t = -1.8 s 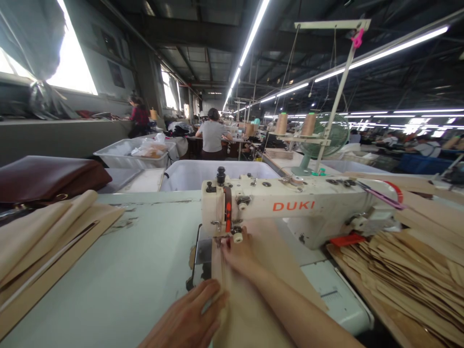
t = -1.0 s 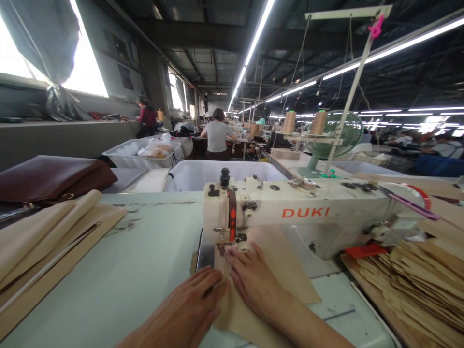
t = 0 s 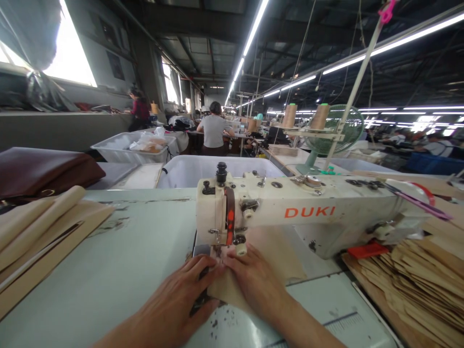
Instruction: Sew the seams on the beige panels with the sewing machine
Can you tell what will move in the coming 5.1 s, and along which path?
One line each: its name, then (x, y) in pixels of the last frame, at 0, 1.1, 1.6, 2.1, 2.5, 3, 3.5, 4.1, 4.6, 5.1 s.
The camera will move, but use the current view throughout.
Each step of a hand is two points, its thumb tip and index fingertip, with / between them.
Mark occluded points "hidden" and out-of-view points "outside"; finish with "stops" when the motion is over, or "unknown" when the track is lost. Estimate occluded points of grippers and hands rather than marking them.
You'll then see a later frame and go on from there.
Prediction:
beige panel with zipper: (262, 255) (257, 257) (248, 324) (258, 316) (260, 304) (263, 301) (266, 301) (267, 305) (265, 309) outside
left hand: (212, 297)/(230, 265) (216, 294)/(227, 262) (215, 285)/(219, 273) (214, 303)/(225, 271) (214, 298)/(223, 266) (215, 294)/(223, 261) (214, 297)/(227, 263) (214, 294)/(227, 261) (208, 303)/(220, 270) unknown
right hand: (232, 270)/(220, 261) (231, 260)/(221, 256) (248, 261)/(254, 262) (234, 276)/(225, 254) (234, 270)/(226, 250) (234, 267)/(226, 250) (233, 268)/(226, 252) (233, 267)/(226, 251) (239, 270)/(238, 249) (259, 315)/(259, 311)

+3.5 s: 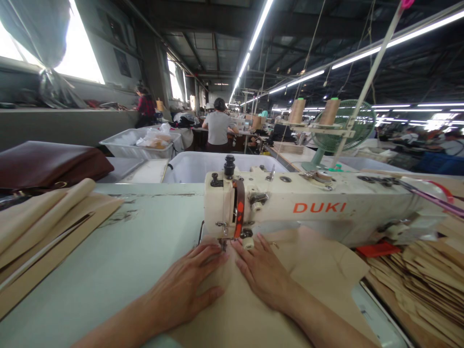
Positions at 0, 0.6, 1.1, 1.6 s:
beige panel with zipper: (272, 295) (273, 299) (271, 303) outside
right hand: (239, 261)/(232, 246) (238, 261)/(232, 245) (245, 264)/(243, 243) (265, 309)/(265, 304)

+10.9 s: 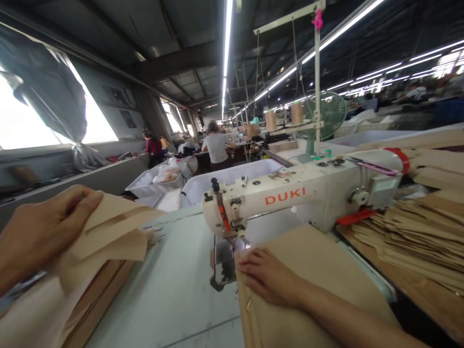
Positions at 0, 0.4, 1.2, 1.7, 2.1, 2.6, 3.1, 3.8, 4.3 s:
beige panel with slit: hidden (162, 298) (184, 295) (196, 295) (203, 306) (206, 299) (200, 311) stops
right hand: (247, 282)/(236, 271) (246, 281)/(236, 270) (246, 281)/(236, 270) (245, 290)/(236, 268) (250, 292)/(239, 285) (250, 298)/(241, 289) (251, 294)/(238, 283) (253, 298)/(235, 282) (248, 291)/(239, 284)

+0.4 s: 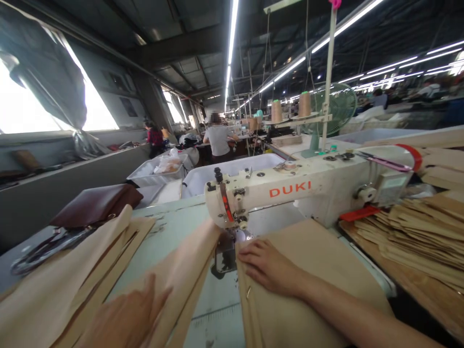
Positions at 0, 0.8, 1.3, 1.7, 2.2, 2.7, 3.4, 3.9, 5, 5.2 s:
beige panel with zipper: (308, 282) (306, 280) (304, 276) (307, 272) (302, 272) (305, 281) (303, 278) (308, 283) (292, 254) (289, 254)
beige panel with slit: (163, 285) (185, 283) (196, 283) (203, 294) (206, 287) (200, 298) (202, 299) (203, 298) (201, 271) (200, 271)
left hand: (161, 297)/(154, 286) (179, 280)/(176, 271) (216, 246)/(220, 238) (236, 267)/(240, 246) (227, 236)/(228, 235) (234, 279)/(235, 254) (235, 284)/(238, 257) (237, 285)/(240, 262) (236, 270)/(237, 244) (238, 282)/(238, 251)
right hand: (246, 271)/(236, 260) (246, 271)/(236, 260) (245, 279)/(236, 258) (250, 281)/(239, 274) (250, 287)/(242, 278) (251, 283)/(238, 272) (253, 286)/(236, 271) (248, 280)/(239, 273) (243, 252)/(232, 242) (243, 252)/(235, 248)

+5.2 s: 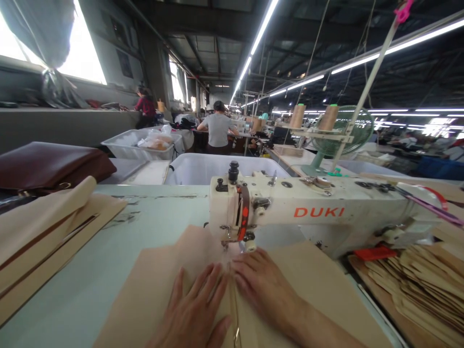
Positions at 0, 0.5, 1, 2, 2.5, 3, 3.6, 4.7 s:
beige panel with zipper: (301, 295) (301, 291) (304, 299) (301, 283) (314, 319) (329, 347) (325, 325) (323, 328)
beige panel with slit: (178, 293) (180, 291) (177, 294) (178, 282) (171, 336) outside outside outside
left hand: (224, 314)/(233, 273) (222, 318)/(231, 281) (226, 298)/(232, 265) (222, 292)/(231, 259) outside/(227, 301) outside outside outside
right hand: (239, 275)/(229, 267) (237, 265)/(234, 267) (239, 283)/(233, 255) (239, 277)/(233, 255) outside/(260, 341) outside outside outside

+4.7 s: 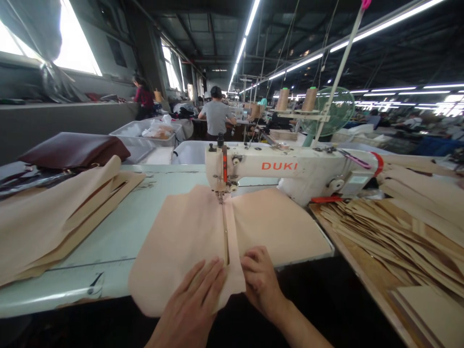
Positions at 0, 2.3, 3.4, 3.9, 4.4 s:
beige panel with zipper: (274, 230) (267, 205) (267, 203) (263, 198) (263, 194)
beige panel with slit: (188, 249) (190, 213) (188, 214) (189, 204) (190, 201)
right hand: (240, 273)/(239, 285) (226, 217)/(218, 209) (231, 202)/(230, 204) (230, 203)/(227, 205) (229, 206)/(226, 207)

